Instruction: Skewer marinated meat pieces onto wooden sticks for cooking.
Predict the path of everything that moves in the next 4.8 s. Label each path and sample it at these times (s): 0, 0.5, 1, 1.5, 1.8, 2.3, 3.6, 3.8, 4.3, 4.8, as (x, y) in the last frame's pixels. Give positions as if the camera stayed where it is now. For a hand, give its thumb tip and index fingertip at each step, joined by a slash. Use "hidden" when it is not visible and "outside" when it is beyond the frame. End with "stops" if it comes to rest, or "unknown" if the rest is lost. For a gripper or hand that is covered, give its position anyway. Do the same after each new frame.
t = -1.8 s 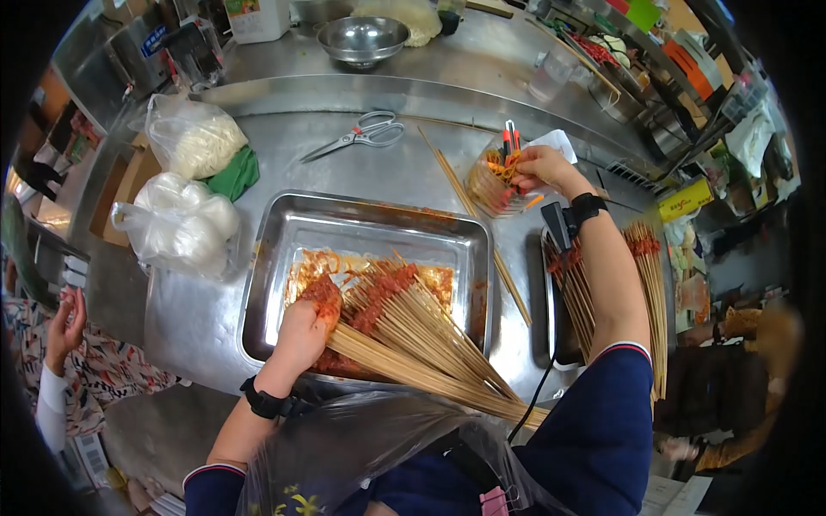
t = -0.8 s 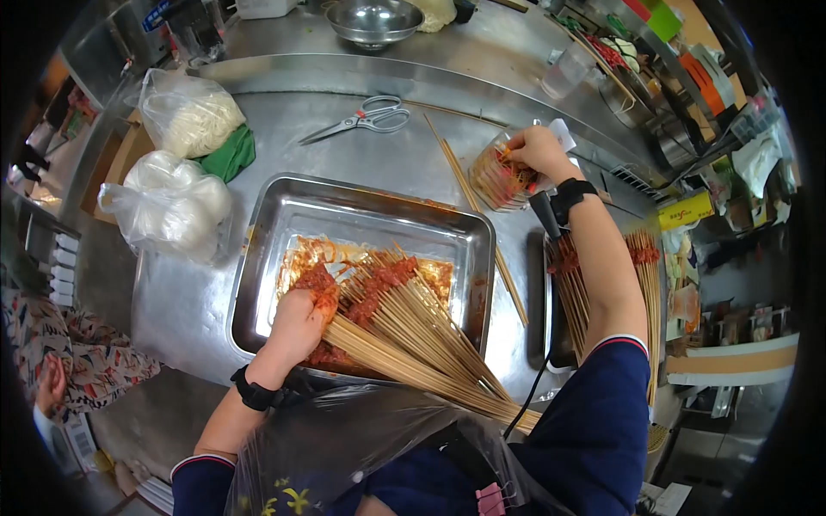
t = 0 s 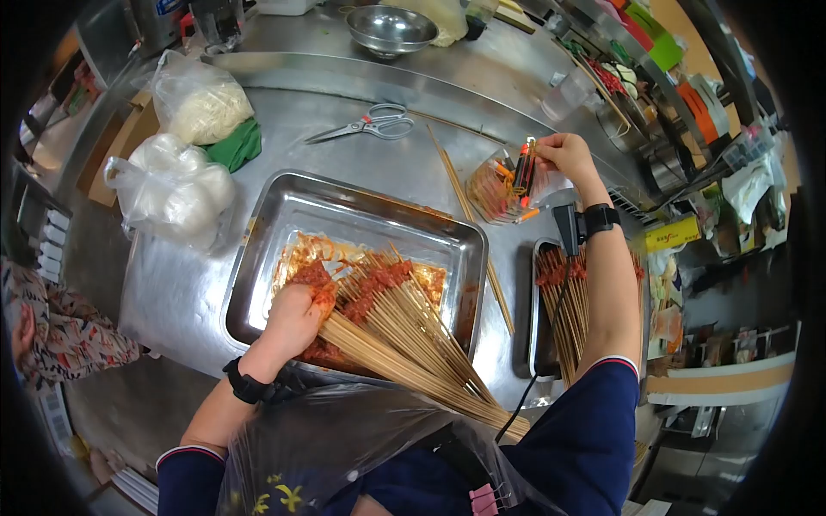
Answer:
yellow rubber bands: (532, 150) (165, 96) (34, 289) hidden hidden hidden hidden hidden hidden hidden
bundle of bare wooden skewers: (419, 374) (419, 374) (419, 374) (419, 374) (419, 374) (407, 371) (434, 357) (432, 357) (409, 349) (426, 348)
left hand: (322, 299)/(320, 298) (331, 303)/(321, 308) (323, 307)/(316, 305) (317, 292)/(313, 295) (321, 289)/(315, 294) (328, 289)/(319, 294) (355, 315)/(348, 312) (350, 312)/(348, 308) (284, 310)/(292, 299) (340, 298)/(349, 285)
right hand: (537, 146)/(536, 146) (173, 79)/(185, 80) (32, 283)/(38, 276) (25, 206)/(36, 193) (394, 343)/(392, 323) (389, 386)/(391, 347) (426, 369)/(416, 367) (431, 379)/(416, 374) (402, 367)/(391, 355) (416, 366)/(409, 357)

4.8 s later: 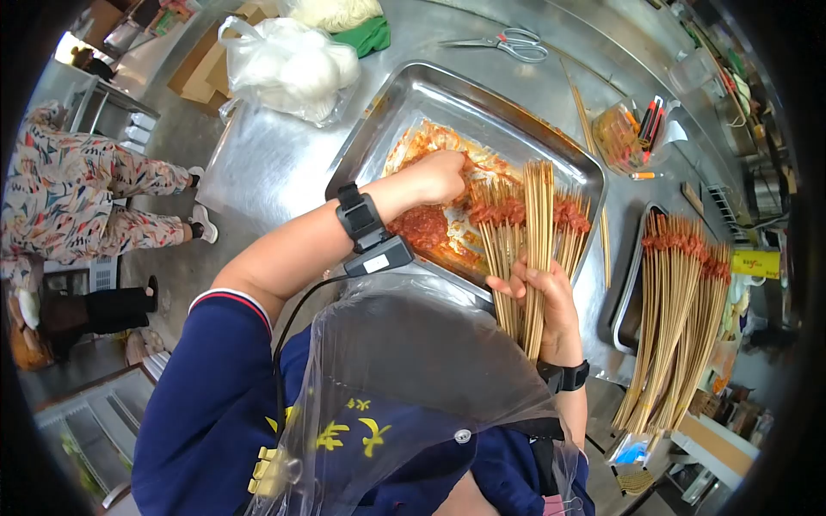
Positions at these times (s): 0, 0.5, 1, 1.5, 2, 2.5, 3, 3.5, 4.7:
bundle of bare wooden skewers: (538, 258) (523, 261) (520, 257) (518, 258) (520, 259) (511, 256) (508, 255) (514, 257) (527, 255)
marinated meat piece: hidden hidden hidden hidden hidden (434, 169) (452, 173) (470, 205) hidden
single wooden skewer: hidden hidden hidden hidden hidden (480, 253) (479, 253) (488, 270) hidden
left hand: (457, 189)/(468, 181) (422, 168)/(428, 161) (433, 167)/(443, 164) (416, 175)/(436, 168) (436, 199)/(438, 192) (428, 157)/(444, 171) (442, 170)/(453, 172) (459, 194)/(470, 200) (430, 180)/(434, 177)
right hand: (527, 271)/(521, 261) (509, 278)/(504, 269) (504, 271)/(504, 260) (505, 271)/(504, 259) (503, 271)/(505, 260) (485, 274)/(494, 256) (485, 275)/(491, 255) (488, 275)/(495, 257) (517, 262)/(512, 244)

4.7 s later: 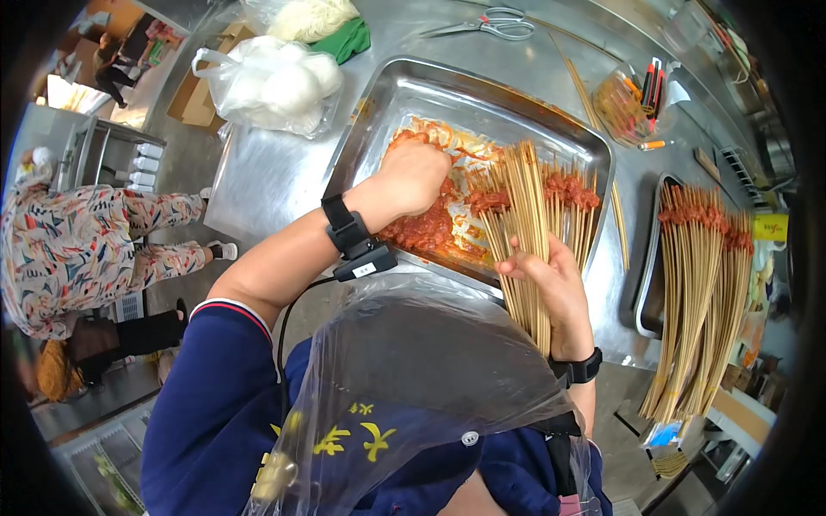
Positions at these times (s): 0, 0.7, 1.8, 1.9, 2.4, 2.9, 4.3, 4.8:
bundle of bare wooden skewers: (533, 245) (519, 246) (511, 246) (510, 246) (514, 244) (524, 242) (511, 247) (516, 245)
marinated meat piece: hidden (413, 171) (431, 169) (437, 169) (467, 205) hidden hidden hidden
marinated meat piece: hidden hidden hidden hidden hidden hidden (440, 161) (468, 202)
left hand: (424, 179)/(429, 175) (421, 184)/(421, 182) (420, 158)/(436, 166) (426, 166)/(438, 171) (456, 195)/(467, 200) (446, 179)/(449, 178) (430, 152)/(450, 159) (456, 196)/(468, 199)
right hand: (520, 256)/(513, 237) (496, 264)/(501, 248) (483, 269)/(491, 248) (485, 269)/(492, 250) (489, 266)/(495, 248) (509, 256)/(499, 239) (488, 276)/(494, 260) (490, 271)/(495, 251)

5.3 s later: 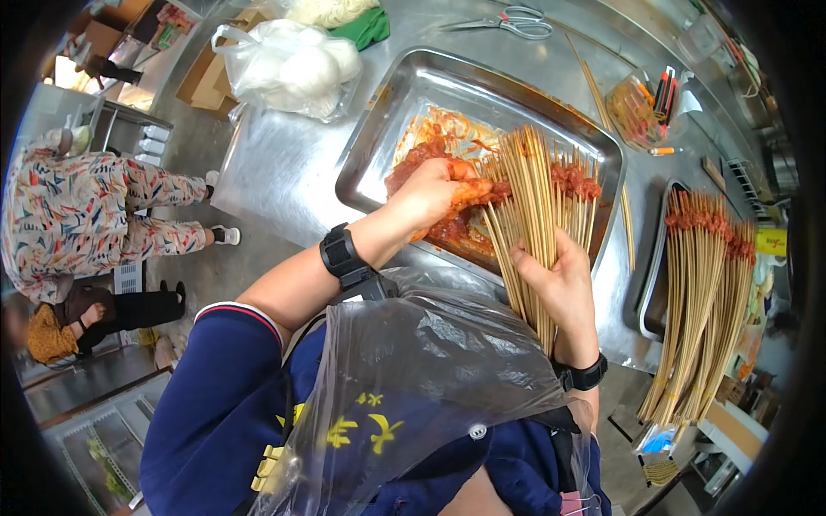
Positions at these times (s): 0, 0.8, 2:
bundle of bare wooden skewers: (538, 232) (541, 230) (515, 228)
left hand: (490, 184)/(491, 193) (417, 206)/(424, 199) (431, 137)/(443, 141)
right hand: (520, 255)/(519, 238) (525, 239)/(520, 219) (491, 257)/(495, 232)

